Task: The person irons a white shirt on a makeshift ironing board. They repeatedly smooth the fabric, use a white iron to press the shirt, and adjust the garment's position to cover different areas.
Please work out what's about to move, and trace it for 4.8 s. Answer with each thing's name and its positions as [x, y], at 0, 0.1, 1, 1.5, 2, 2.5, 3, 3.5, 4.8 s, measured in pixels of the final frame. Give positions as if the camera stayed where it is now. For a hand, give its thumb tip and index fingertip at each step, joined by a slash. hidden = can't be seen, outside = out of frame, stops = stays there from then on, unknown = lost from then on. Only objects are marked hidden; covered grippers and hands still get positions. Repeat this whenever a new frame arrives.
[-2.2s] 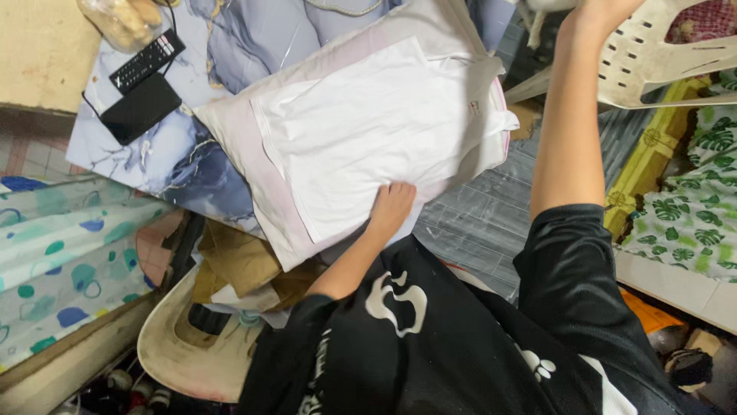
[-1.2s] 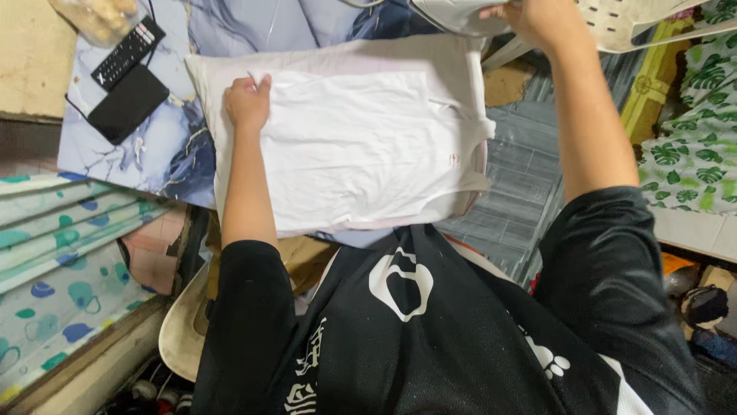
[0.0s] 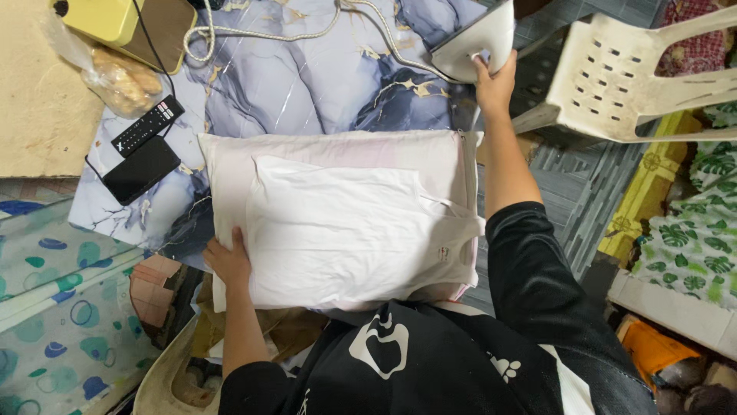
white clothes iron: [477, 44] [474, 48] [474, 48] [495, 51] [502, 167] [410, 226] [427, 175] [446, 119] [318, 162]
white sleeveless shirt: [357, 234] [358, 235] [370, 204] [368, 205] [364, 215] [367, 210] [359, 208] [363, 210] [365, 203]
left hand: [239, 230]/[217, 237] [239, 229]/[217, 239] [260, 152]/[250, 151] [282, 147]/[269, 153] [279, 237]/[260, 239] [276, 247]/[270, 255] [265, 147]/[252, 159] [263, 142]/[244, 130] [264, 201]/[260, 202]
right hand: [476, 58]/[495, 49] [472, 71]/[499, 55] [475, 79]/[506, 63] [502, 66]/[528, 51] [522, 197]/[544, 179] [387, 254]/[401, 225] unknown

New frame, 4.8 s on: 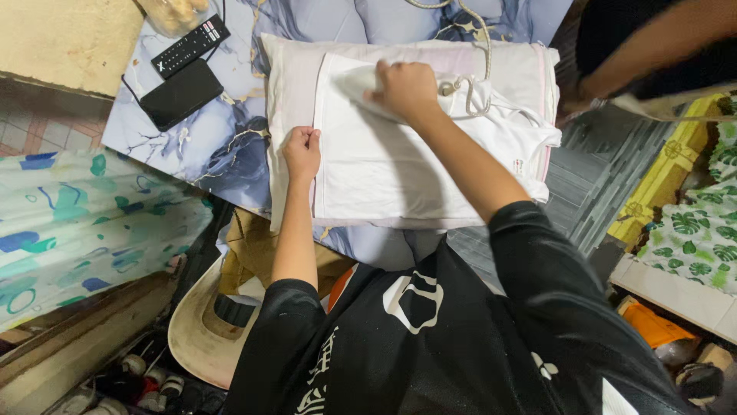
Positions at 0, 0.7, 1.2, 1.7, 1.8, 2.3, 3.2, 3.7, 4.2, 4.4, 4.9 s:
white clothes iron: [386, 91] [467, 93] [420, 124] [406, 112] [404, 113] [393, 133] [460, 147] outside outside outside outside
white sleeveless shirt: [420, 148] [411, 146] [415, 148] [423, 141] [424, 141] [421, 143] [412, 133] [395, 146] stops
left hand: [317, 132]/[313, 134] [310, 133]/[305, 134] [318, 141]/[309, 142] [317, 155]/[314, 157] [318, 155]/[315, 157] [316, 156]/[313, 157] [309, 151]/[305, 152] [476, 128]/[460, 92] [463, 120]/[432, 92] [453, 126]/[427, 98] [369, 137]/[333, 125]
right hand: [364, 98]/[390, 77] [437, 93]/[469, 75] [396, 130]/[419, 111] [379, 126]/[401, 105] [378, 119]/[402, 100] [378, 157]/[387, 130] [458, 190]/[462, 162] outside outside outside outside

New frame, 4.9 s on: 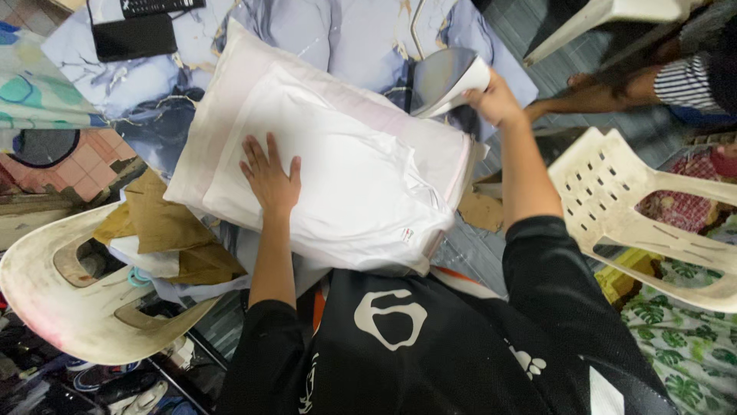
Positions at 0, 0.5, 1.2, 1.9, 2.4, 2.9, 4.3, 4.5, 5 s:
white clothes iron: [451, 83] [461, 56] [420, 80] stops
white sleeveless shirt: [328, 173] [328, 173] [327, 185] [340, 170] [349, 193] [330, 191] [348, 156] [349, 155] [336, 180]
left hand: [298, 158]/[268, 134] [296, 164]/[259, 139] [265, 91]/[252, 91] [218, 73]/[248, 80] [187, 143]/[208, 131] [46, 151]/[15, 109] [258, 118]/[242, 110] [276, 125]/[262, 116] [262, 137]/[244, 143]
right hand: [463, 94]/[464, 72] [473, 65]/[485, 44] [393, 169]/[407, 179] [467, 162]/[477, 156] [504, 159]/[513, 149] [464, 241]/[493, 230] [419, 124]/[426, 107] [422, 134]/[427, 126] [393, 130]/[407, 116]

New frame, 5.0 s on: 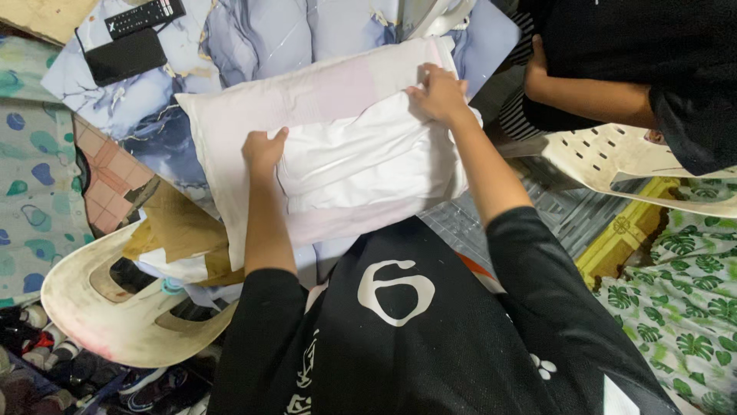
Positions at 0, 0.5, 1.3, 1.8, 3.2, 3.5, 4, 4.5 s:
white sleeveless shirt: [363, 156] [378, 175] [360, 161] [349, 205] [550, 224] stops
left hand: [283, 127]/[266, 137] [227, 212]/[219, 211] [261, 119]/[251, 111] [254, 162]/[236, 164] outside outside outside [598, 215]/[609, 211]
right hand: [412, 93]/[423, 77] [512, 125]/[516, 117] [419, 79]/[421, 72] [420, 146]/[427, 131] outside outside outside [663, 239]/[670, 236]

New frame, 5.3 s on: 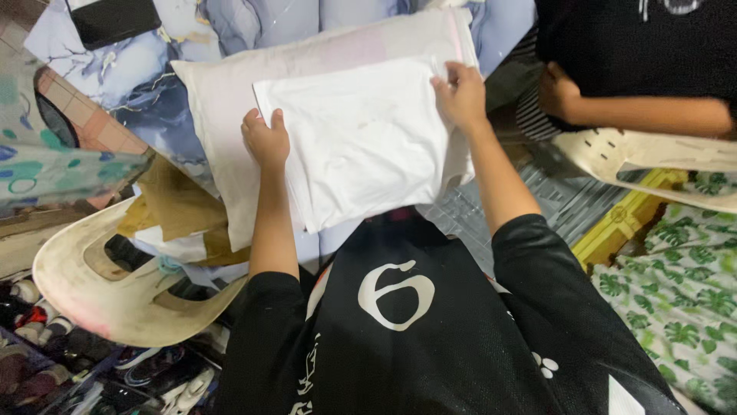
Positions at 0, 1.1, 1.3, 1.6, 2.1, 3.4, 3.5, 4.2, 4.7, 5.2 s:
white clothes iron: hidden [358, 75] [357, 115] [369, 95] [365, 86] [306, 100] [307, 100] [288, 93] [334, 111] [387, 93]
white sleeveless shirt: [363, 141] [345, 159] [336, 156] [335, 152] [329, 153] [337, 140] [338, 142] [340, 145] [343, 150] [346, 153]
left hand: [278, 113]/[256, 113] [266, 169]/[253, 171] [269, 170]/[250, 164] [271, 178]/[245, 171] [266, 166]/[247, 170] [275, 171]/[249, 161] [275, 172]/[249, 161] [271, 179]/[248, 169] [261, 181]/[248, 173] [259, 181]/[249, 175]
right hand: [437, 81]/[450, 68] [354, 127]/[345, 76] [352, 154]/[351, 121] [355, 118]/[361, 90] [339, 101]/[357, 73] [302, 131]/[303, 102] [293, 125]/[298, 96] [268, 113]/[278, 84] [354, 146]/[334, 127] [395, 106]/[390, 107]

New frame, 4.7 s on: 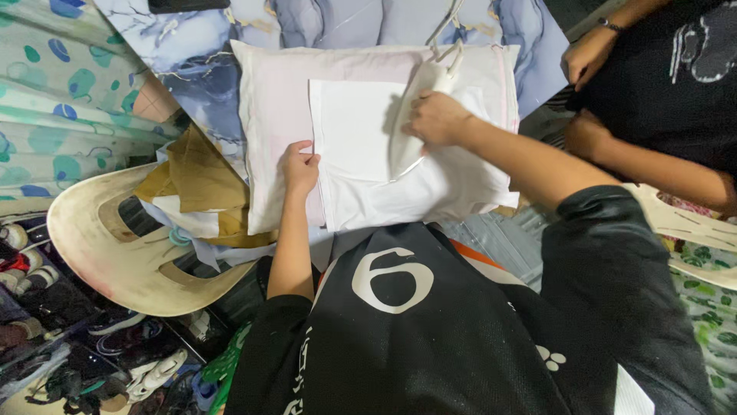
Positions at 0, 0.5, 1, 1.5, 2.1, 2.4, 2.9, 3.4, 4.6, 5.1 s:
white clothes iron: [419, 118] [476, 119] [358, 111] [361, 114] [460, 119] [510, 126] [549, 45] outside outside outside
white sleeveless shirt: [403, 156] [405, 159] [403, 149] [405, 151] [405, 151] [405, 151] [405, 151] [405, 151] [410, 142] [406, 150]
left hand: [317, 157]/[307, 145] [316, 157]/[308, 148] [317, 169]/[310, 158] [321, 160]/[309, 152] [346, 142]/[336, 112] [344, 145]/[337, 114] [396, 120]/[383, 86] [398, 117]/[386, 84] [349, 122]/[323, 97] [344, 127]/[323, 117]
right hand: [425, 158]/[414, 133] [478, 134]/[473, 133] [365, 139]/[355, 129] [364, 131]/[366, 131] [465, 139]/[463, 136] [516, 141]/[510, 140] [543, 65]/[568, 37] outside [485, 1]/outside [462, 9]/outside

